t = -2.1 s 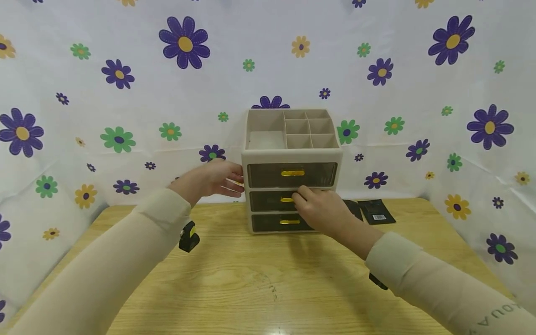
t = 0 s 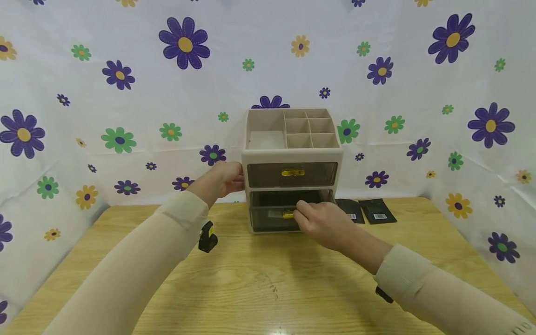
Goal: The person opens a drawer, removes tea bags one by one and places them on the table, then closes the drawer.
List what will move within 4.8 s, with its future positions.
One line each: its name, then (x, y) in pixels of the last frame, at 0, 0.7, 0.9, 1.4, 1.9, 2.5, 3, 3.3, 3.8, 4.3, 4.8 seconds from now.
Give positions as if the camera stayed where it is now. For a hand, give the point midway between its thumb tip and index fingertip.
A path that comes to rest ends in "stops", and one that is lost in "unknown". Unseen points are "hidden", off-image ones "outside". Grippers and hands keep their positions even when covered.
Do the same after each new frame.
translucent drawer with gold handle: (291, 215) (293, 226) (295, 229) (296, 237) stops
black tea bag packet: hidden (307, 220) (307, 220) (307, 220) (307, 220) (307, 220) (307, 220) (304, 223) (306, 220) (316, 208) (368, 186)
right hand: (287, 210) (292, 224) (292, 228) (293, 241) (292, 242) (296, 211) (291, 215) (292, 219) (292, 218) (302, 198) (352, 175)

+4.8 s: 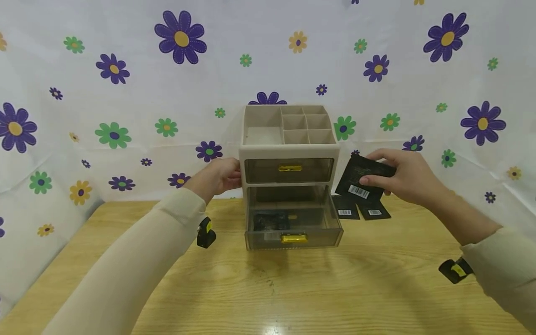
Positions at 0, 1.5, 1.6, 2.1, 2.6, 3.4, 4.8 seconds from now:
black tea bag packet: (364, 181) (353, 220) (351, 219) (347, 222) (349, 225) stops
right hand: (348, 172) (345, 212) (343, 212) (336, 210) (333, 206) (342, 205) (266, 215)

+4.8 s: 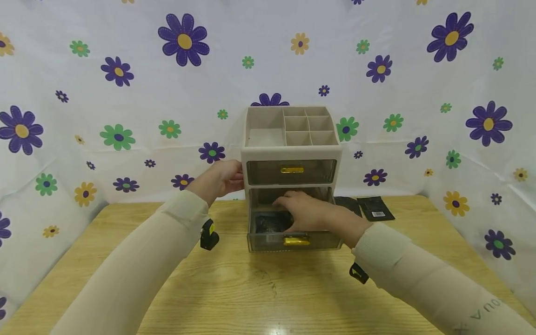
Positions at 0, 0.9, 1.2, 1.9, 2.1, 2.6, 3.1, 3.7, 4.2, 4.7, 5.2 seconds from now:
black tea bag packet: (275, 222) (288, 211) (306, 195) (368, 191) (381, 197) (394, 217) (387, 226) (391, 229) stops
right hand: (269, 216) (285, 196) (304, 182) (359, 173) (369, 176) (380, 199) (374, 208) (374, 201) (351, 184) (320, 202) (306, 232)

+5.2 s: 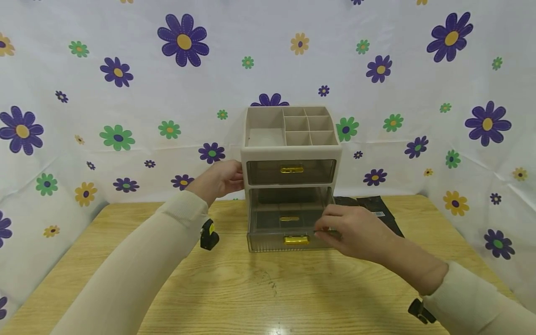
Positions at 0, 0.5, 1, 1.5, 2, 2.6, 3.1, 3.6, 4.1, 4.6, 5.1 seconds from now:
translucent drawer with gold handle: (296, 236) (295, 236) (295, 231) (294, 226) (290, 215) (290, 205) (290, 199) stops
left hand: (242, 168) (242, 168) (241, 168) (241, 168) (241, 168) (241, 168) (241, 168) (241, 169) (240, 191) stops
right hand: (306, 232) (304, 232) (302, 225) (301, 219) (296, 208) (295, 197) (295, 191) (294, 197) (286, 217) stops

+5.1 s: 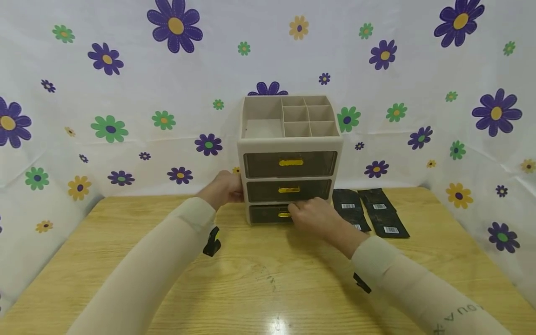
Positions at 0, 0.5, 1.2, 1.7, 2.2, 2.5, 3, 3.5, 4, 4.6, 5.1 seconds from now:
translucent drawer with gold handle: (288, 215) (288, 222) (290, 234) (291, 243) (292, 248) stops
black tea bag packet: hidden hidden (301, 228) (301, 228) (301, 228) (301, 228) (301, 228) (300, 231) (301, 232) (309, 223) (328, 215)
right hand: (288, 210) (288, 216) (290, 228) (292, 238) (294, 246) (295, 248) (291, 233) (287, 227) (289, 228) (296, 209) (324, 204)

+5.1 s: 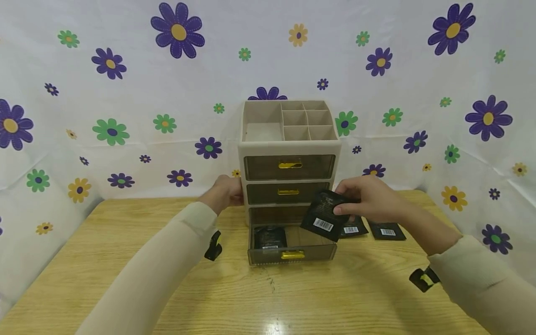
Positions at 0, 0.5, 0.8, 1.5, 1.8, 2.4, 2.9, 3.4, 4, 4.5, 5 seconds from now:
black tea bag packet: (327, 214) (362, 221) (366, 241) (364, 251) (364, 251) (360, 248) stops
black tea bag packet: (270, 237) (270, 237) (270, 237) (270, 237) (270, 237) (270, 237) (270, 237) (270, 237) (270, 235) (275, 226) (293, 212)
right hand: (322, 206) (350, 209) (348, 223) (347, 229) (347, 226) (319, 211) (289, 227) (265, 231) (266, 233) (265, 219) (290, 212)

